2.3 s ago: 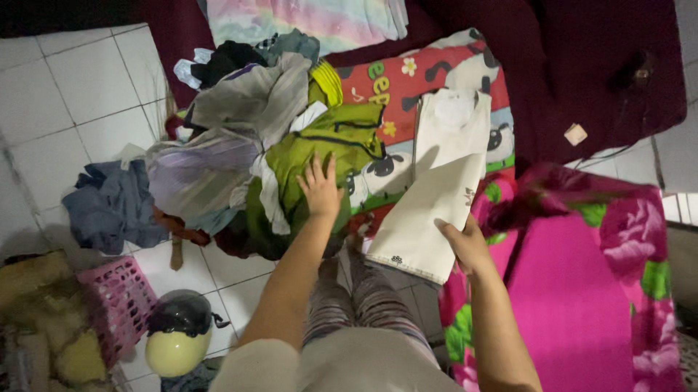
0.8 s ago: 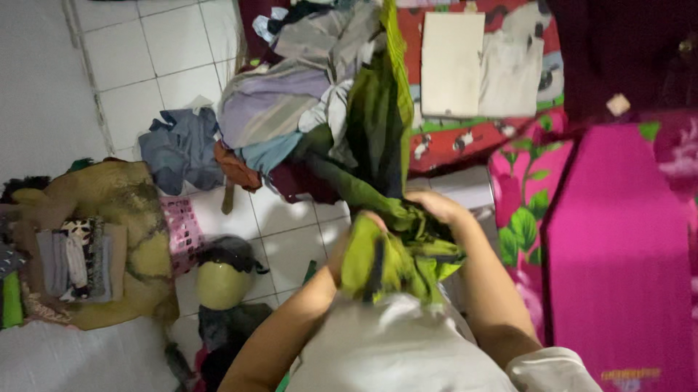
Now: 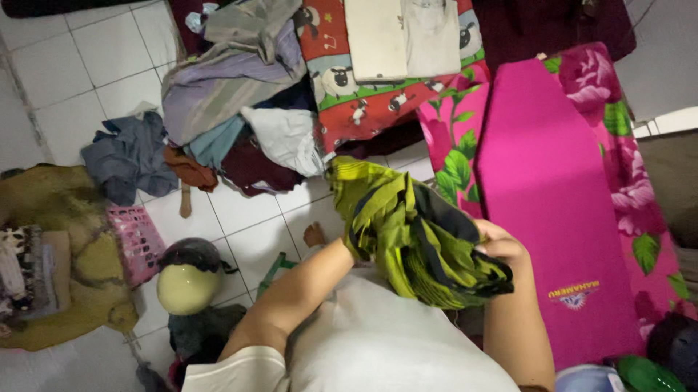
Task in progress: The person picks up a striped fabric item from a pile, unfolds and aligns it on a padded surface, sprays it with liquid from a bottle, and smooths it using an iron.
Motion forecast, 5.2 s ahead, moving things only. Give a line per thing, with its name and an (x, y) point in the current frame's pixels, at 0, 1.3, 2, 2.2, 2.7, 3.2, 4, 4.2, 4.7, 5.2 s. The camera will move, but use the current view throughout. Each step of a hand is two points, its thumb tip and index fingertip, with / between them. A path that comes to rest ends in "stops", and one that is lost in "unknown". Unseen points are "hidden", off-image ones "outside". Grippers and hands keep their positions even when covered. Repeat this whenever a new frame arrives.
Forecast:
green striped sarong: (414, 234) (368, 268) (409, 318) (407, 320) (409, 330) (406, 257) (413, 170) (417, 203) (391, 139) (358, 123)
crumpled pale gray garment: (286, 136) (286, 136) (286, 136) (286, 136) (383, 244) (390, 109) (357, 75) stops
left hand: (396, 183)/(415, 186) (355, 261)/(359, 258) (389, 324)/(384, 332) (398, 321)/(388, 334) (381, 319)/(380, 326) (384, 233)/(400, 228) (361, 140)/(364, 124) (411, 170)/(402, 148) (321, 108)/(327, 84) (208, 116)/(198, 90)
right hand: (488, 247)/(446, 224) (368, 257)/(368, 249) (371, 256)/(370, 250) (376, 268)/(376, 259) (394, 302)/(397, 290) (417, 159)/(427, 129) (475, 120)/(474, 121) (436, 138)/(435, 136) (480, 126)/(480, 111) (537, 74)/(533, 63)

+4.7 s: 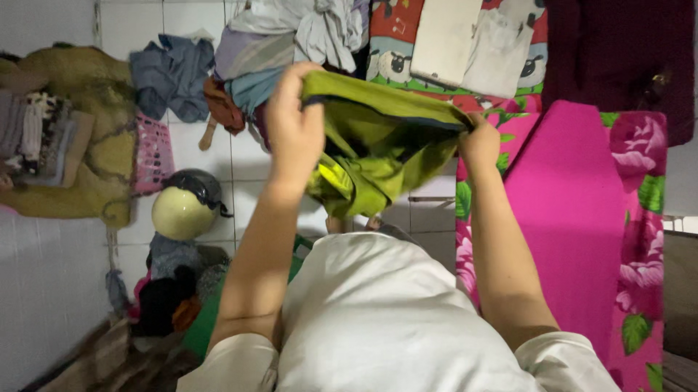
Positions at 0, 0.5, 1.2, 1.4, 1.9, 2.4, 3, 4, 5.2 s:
green striped sarong: (380, 136) (347, 118) (449, 102) (479, 117) (388, 148) (448, 157) (386, 184) (367, 171) (329, 176)
left hand: (311, 95)/(317, 70) (195, 97)/(186, 69) (361, 143)/(362, 131) (341, 127)/(344, 109) (374, 129)/(382, 113) (300, 175)/(300, 165) (356, 194)/(358, 182) (364, 154)/(373, 148) (309, 177)/(322, 168)
right hand: (466, 130)/(466, 116) (521, 83)/(517, 72) (629, 28)/(614, 15) (689, 58)/(677, 51) (416, 135)/(408, 117) (582, 141)/(600, 117) (434, 185)/(418, 165) (371, 218)/(366, 189) (341, 187)/(346, 167)

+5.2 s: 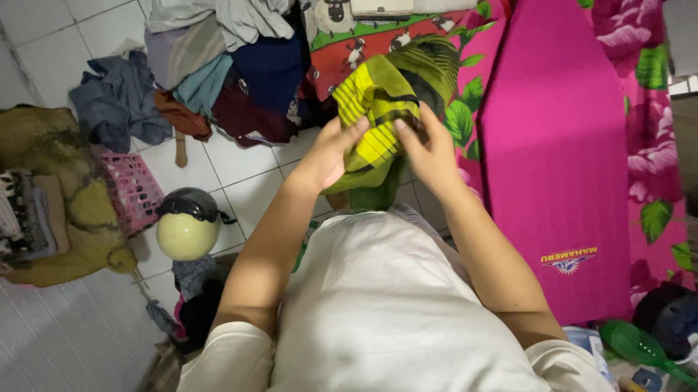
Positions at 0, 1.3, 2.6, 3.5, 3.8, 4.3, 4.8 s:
green striped sarong: (384, 114) (382, 77) outside (453, 6) (420, 10) outside (541, 19)
left hand: (362, 117)/(375, 105) (395, 100)/(398, 116) outside outside outside (538, 21)/outside outside
right hand: (398, 126)/(403, 102) (394, 121)/(407, 98) outside (607, 15)/outside outside (578, 18)/outside outside

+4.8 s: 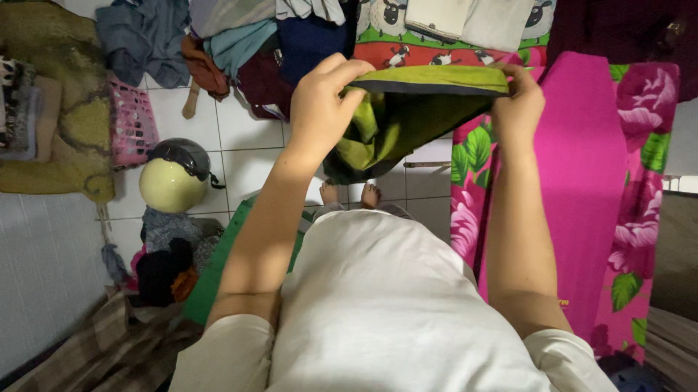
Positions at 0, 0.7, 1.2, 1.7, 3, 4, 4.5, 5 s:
green striped sarong: (409, 109) (399, 116) (398, 134) (388, 134) (360, 130) (352, 153) (325, 158) (349, 153)
left hand: (359, 91)/(368, 70) (355, 94)/(360, 75) (287, 137)/(272, 119) (292, 124)/(291, 131) (277, 124)/(279, 115) (341, 130)/(337, 116) (281, 147)/(276, 135) (362, 182)/(373, 173)
right hand: (496, 88)/(496, 68) (479, 98)/(495, 60) (527, 109)/(529, 76) (511, 109)/(506, 88) (449, 112)/(449, 102) (375, 138)/(383, 126) (391, 125)/(391, 118) (423, 119)/(420, 98)

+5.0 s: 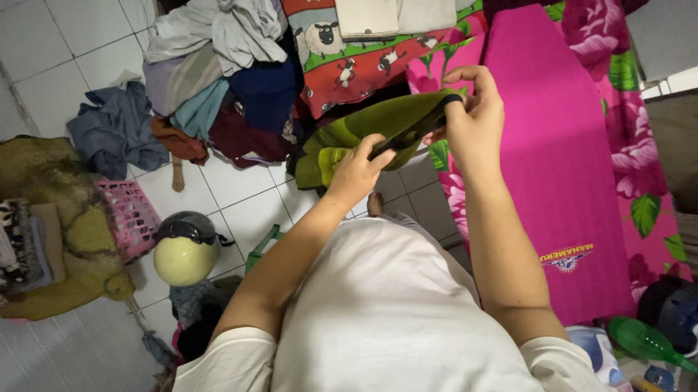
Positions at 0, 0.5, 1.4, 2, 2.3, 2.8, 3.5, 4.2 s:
green striped sarong: (371, 133) (374, 134) (372, 128) (426, 84) (485, 60) outside outside (656, 29)
left hand: (382, 164)/(394, 155) (413, 157)/(405, 148) (334, 133)/(332, 129) (369, 77)/(359, 79) (424, 57)/(411, 53) (484, 54)/(475, 50) outside outside
right hand: (452, 99)/(451, 76) (471, 96)/(466, 83) (448, 119)/(444, 91) (513, 49)/(523, 30) outside outside outside outside

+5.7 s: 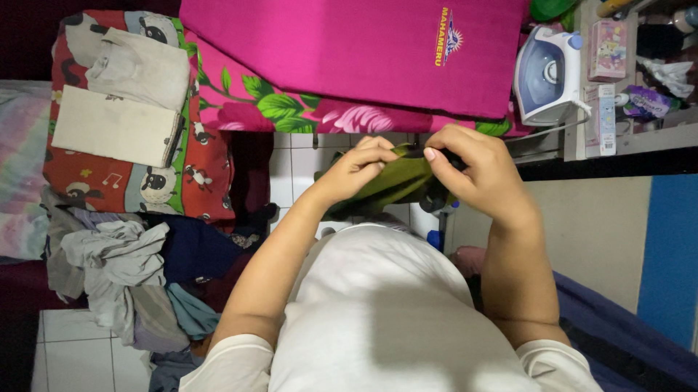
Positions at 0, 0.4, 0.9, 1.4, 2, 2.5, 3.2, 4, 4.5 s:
green striped sarong: (398, 180) (381, 191) (408, 169) (408, 156) (407, 161) (402, 160) (400, 157) (359, 167) (393, 163)
left hand: (381, 169)/(395, 162) (398, 166)/(398, 181) (341, 171)/(341, 160) (317, 177)/(300, 175) (313, 187)/(305, 184) (304, 188)/(309, 178) (309, 161)/(309, 158) (287, 178)/(290, 156) (246, 218)/(243, 212)
right hand: (428, 155)/(433, 151) (421, 171)/(423, 162) (488, 130)/(494, 129) (517, 104)/(519, 108) (510, 105)/(510, 106) (505, 104)/(506, 105) (494, 102)/(498, 104) (401, 150)/(399, 139) (499, 96)/(503, 95)

